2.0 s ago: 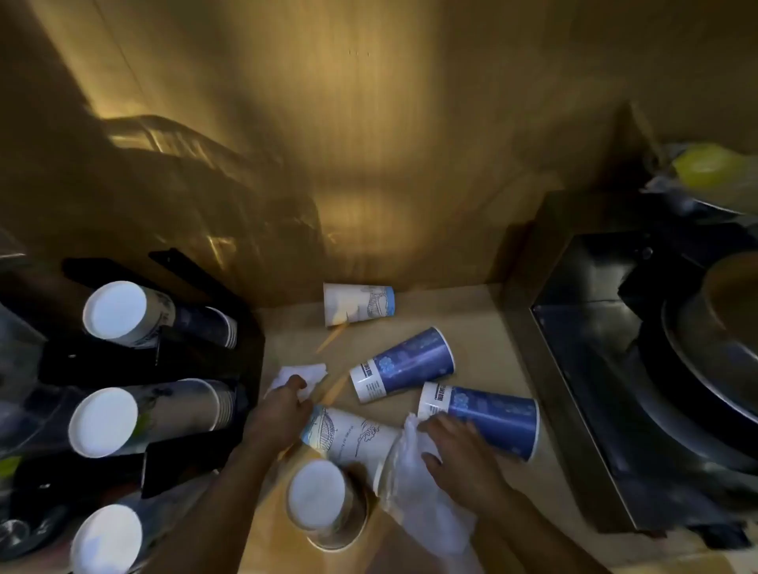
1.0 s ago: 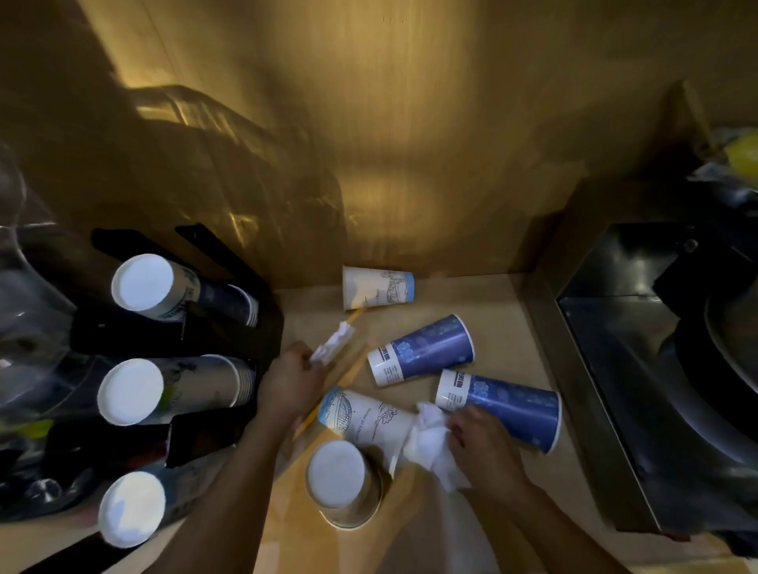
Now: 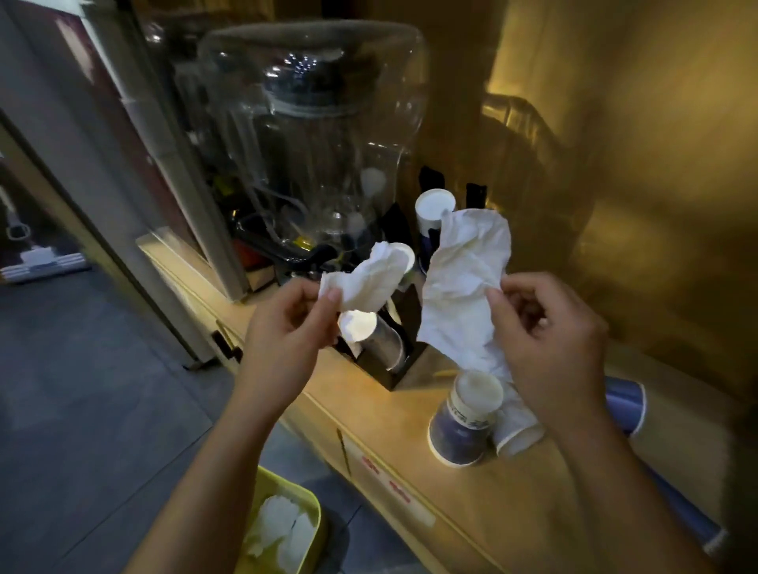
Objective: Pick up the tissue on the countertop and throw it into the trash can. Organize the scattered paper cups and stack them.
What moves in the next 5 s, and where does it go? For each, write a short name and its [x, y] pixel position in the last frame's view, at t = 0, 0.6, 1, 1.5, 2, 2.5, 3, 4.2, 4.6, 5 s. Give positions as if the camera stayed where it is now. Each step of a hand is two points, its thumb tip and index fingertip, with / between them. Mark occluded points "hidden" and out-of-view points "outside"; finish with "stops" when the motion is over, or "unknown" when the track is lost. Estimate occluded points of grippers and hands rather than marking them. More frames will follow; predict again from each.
small crumpled white tissue: [367, 279] [134, 437] [193, 491] hidden hidden hidden hidden hidden hidden hidden
large white tissue: [464, 288] [157, 392] [216, 450] [275, 526] [257, 527] [257, 527] hidden hidden hidden hidden
white paper cup with light blue band: [570, 311] [570, 311] [570, 311] [570, 311] [570, 311] [570, 311] [570, 311] [568, 305] [560, 312] [551, 324]
white paper cup with light blue band: [516, 426] [516, 426] [516, 426] [516, 426] [516, 426] [516, 426] [516, 426] [516, 426] [503, 408] [515, 396]
left hand: [337, 286]/[345, 304] [110, 457]/[114, 478] [183, 509]/[187, 521] [279, 571]/[272, 543] [225, 511]/[220, 507] [162, 369]/[160, 351] [302, 250]/[305, 230] [497, 337]/[501, 329] [471, 389]/[504, 372] [488, 386]/[504, 361]
right hand: [489, 290]/[492, 290] [193, 384]/[201, 384] [235, 444]/[238, 446] [292, 523]/[287, 518] [258, 479]/[262, 476] [171, 354]/[175, 338] [315, 247]/[317, 221] [589, 302]/[592, 291] [582, 312]/[584, 307] [575, 331]/[583, 301]

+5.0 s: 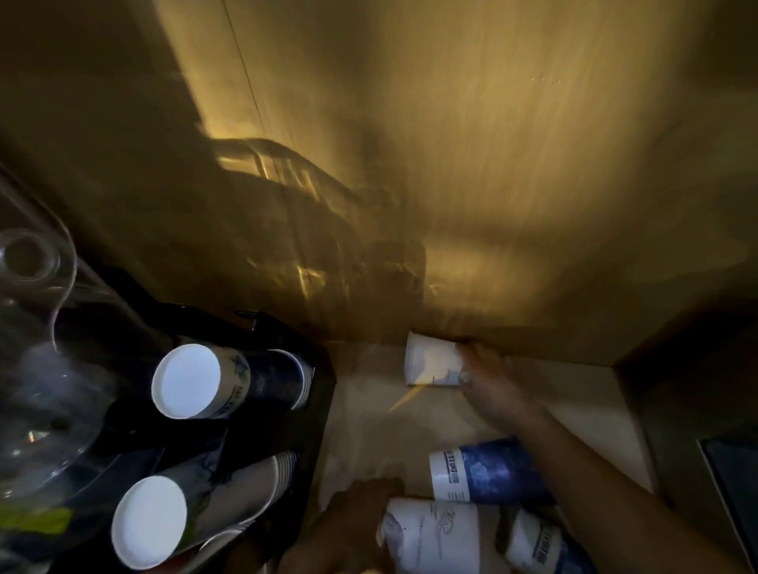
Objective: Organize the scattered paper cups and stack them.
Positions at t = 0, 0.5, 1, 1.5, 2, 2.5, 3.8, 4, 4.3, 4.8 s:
white paper cup with light blue band: [438, 361] [444, 374] [464, 367] [460, 346] [403, 398] [409, 411] [417, 392] stops
white paper cup with light blue band: [436, 536] [382, 426] [378, 429] [394, 419] [398, 455] [408, 454] hidden hidden hidden hidden
dark blue paper cup: [488, 473] [488, 473] [488, 473] [488, 473] [488, 473] [488, 473] [506, 472] [508, 479] [496, 483] [500, 514]
dark blue paper cup: [550, 548] [550, 548] [550, 548] [550, 548] [550, 548] [550, 548] outside outside outside outside
left hand: [400, 547]/[407, 473] [385, 445]/[346, 385] [396, 435]/[362, 383] [422, 440]/[396, 391] [418, 450]/[394, 388] [421, 432]/[404, 382] [458, 498]/[456, 442] [467, 515]/[469, 465] [482, 490]/[475, 438] [512, 519]/[514, 450]
right hand: [465, 379]/[459, 337] [461, 407]/[465, 350] [473, 385]/[498, 339] [467, 356]/[496, 287] [398, 405]/[413, 340] [397, 428]/[403, 367] [532, 562]/[536, 512] outside/[537, 508] [522, 571]/[526, 501] [547, 558]/[560, 476]

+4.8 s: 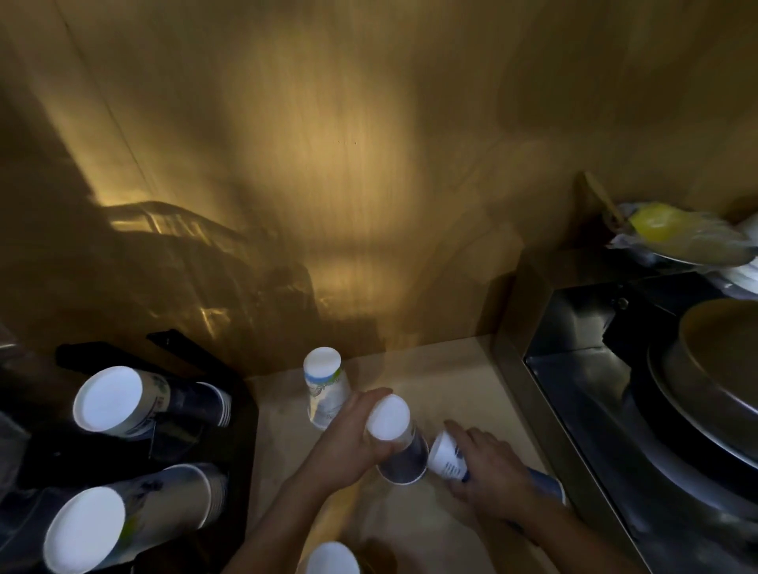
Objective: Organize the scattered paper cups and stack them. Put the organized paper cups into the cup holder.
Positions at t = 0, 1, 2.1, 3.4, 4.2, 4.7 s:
dark blue paper cup: [397, 440] [411, 467] [405, 421] hidden hidden hidden
dark blue paper cup: [491, 472] [427, 401] [407, 384] stops
tall nested blue paper cups: [333, 560] [333, 560] hidden outside [350, 515] outside
white paper cup with light blue band: hidden hidden hidden [358, 506] [342, 440] [325, 472]
left hand: [406, 440]/[395, 389] [424, 459]/[415, 407] [398, 395]/[396, 379] outside/[347, 536] [398, 516]/[308, 421] outside/[290, 469]
right hand: [448, 475]/[444, 412] [422, 403]/[447, 359] [397, 382]/[409, 353] outside/[382, 520] [359, 462]/[349, 473] [361, 432]/[354, 463]

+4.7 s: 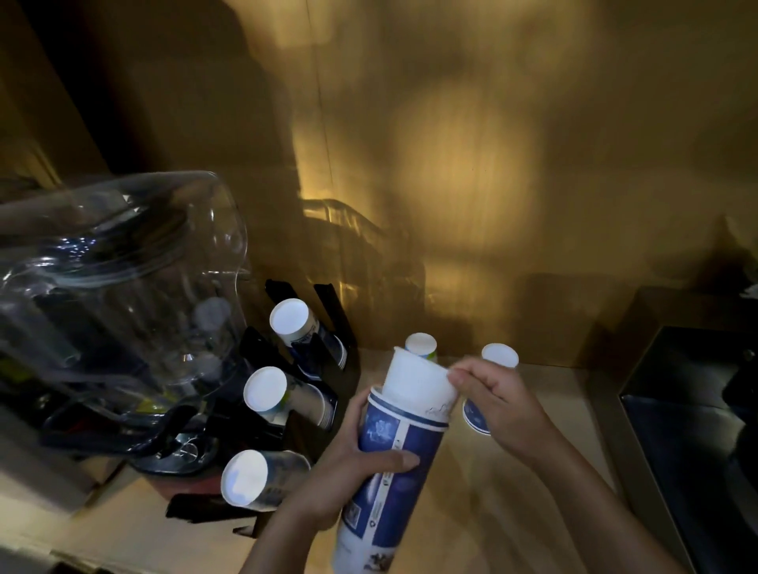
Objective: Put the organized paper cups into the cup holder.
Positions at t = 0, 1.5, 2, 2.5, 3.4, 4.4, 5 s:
tall nested blue paper cups: [388, 483] hidden [364, 462] [404, 432] [396, 441] [380, 394] [314, 304]
white paper cup with light blue band: [419, 385] [432, 325] [419, 363] stops
right hand: [448, 371]/[439, 387] [408, 346]/[437, 320] [410, 369]/[407, 365] [412, 397]/[411, 407] [410, 409]/[408, 420] [407, 392]/[389, 394] [324, 347]/[338, 296]

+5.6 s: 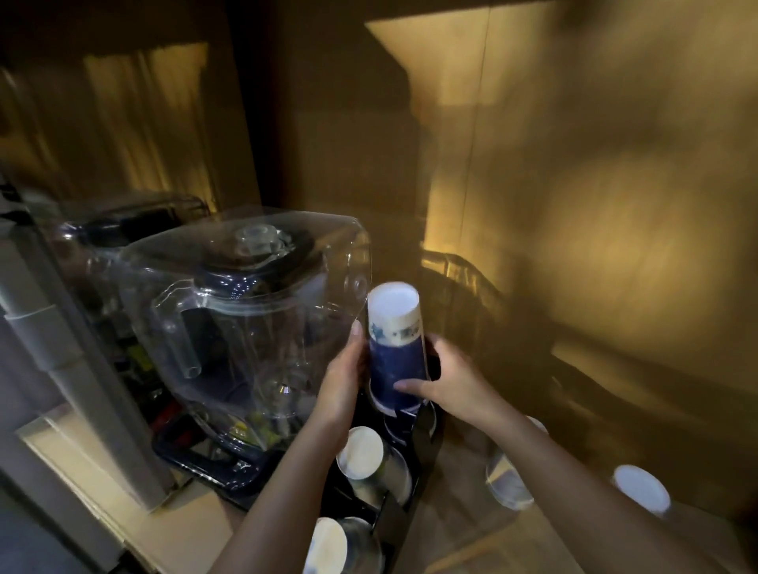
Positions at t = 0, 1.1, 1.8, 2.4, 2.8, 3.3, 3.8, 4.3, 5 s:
dark blue paper cup: [640, 494] [640, 494] [638, 521] [626, 532] [605, 475] [503, 368] [407, 335] [397, 372] [397, 385]
tall nested blue paper cups: [397, 349] [404, 391] [404, 391] [404, 391] [404, 391] [404, 391] [404, 391] hidden hidden
left hand: [366, 324]/[394, 335] [548, 409]/[526, 370] [636, 546]/[608, 501] outside/[570, 533] [524, 490]/[538, 493] [406, 383]/[419, 388] [366, 339]/[378, 344] [389, 367]/[385, 358] [519, 418]/[495, 385]
right hand: [390, 379]/[416, 329] [536, 404]/[545, 369] [610, 518]/[633, 467] [607, 518]/[642, 465] [575, 468]/[616, 406] [485, 359]/[516, 273] [393, 327]/[422, 261] [389, 389]/[399, 339] [518, 407]/[536, 372]

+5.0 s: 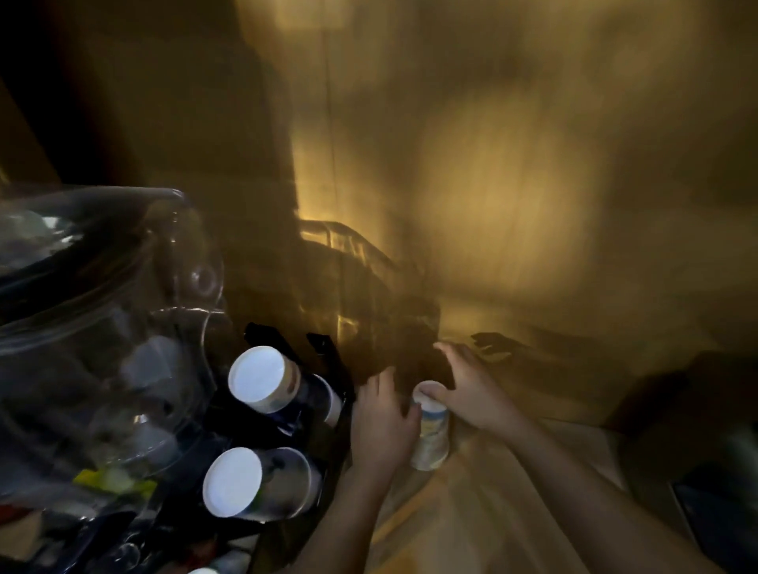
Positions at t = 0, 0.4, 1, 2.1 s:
white paper cup with light blue band: [430, 425] [430, 415] [430, 446] [172, 483]
left hand: [417, 392]/[392, 361] [443, 424]/[412, 388] [451, 489]/[419, 437] [125, 452]/[206, 426]
right hand: [417, 380]/[433, 338] [425, 419]/[430, 371] [419, 458]/[433, 408] [164, 497]/[196, 351]

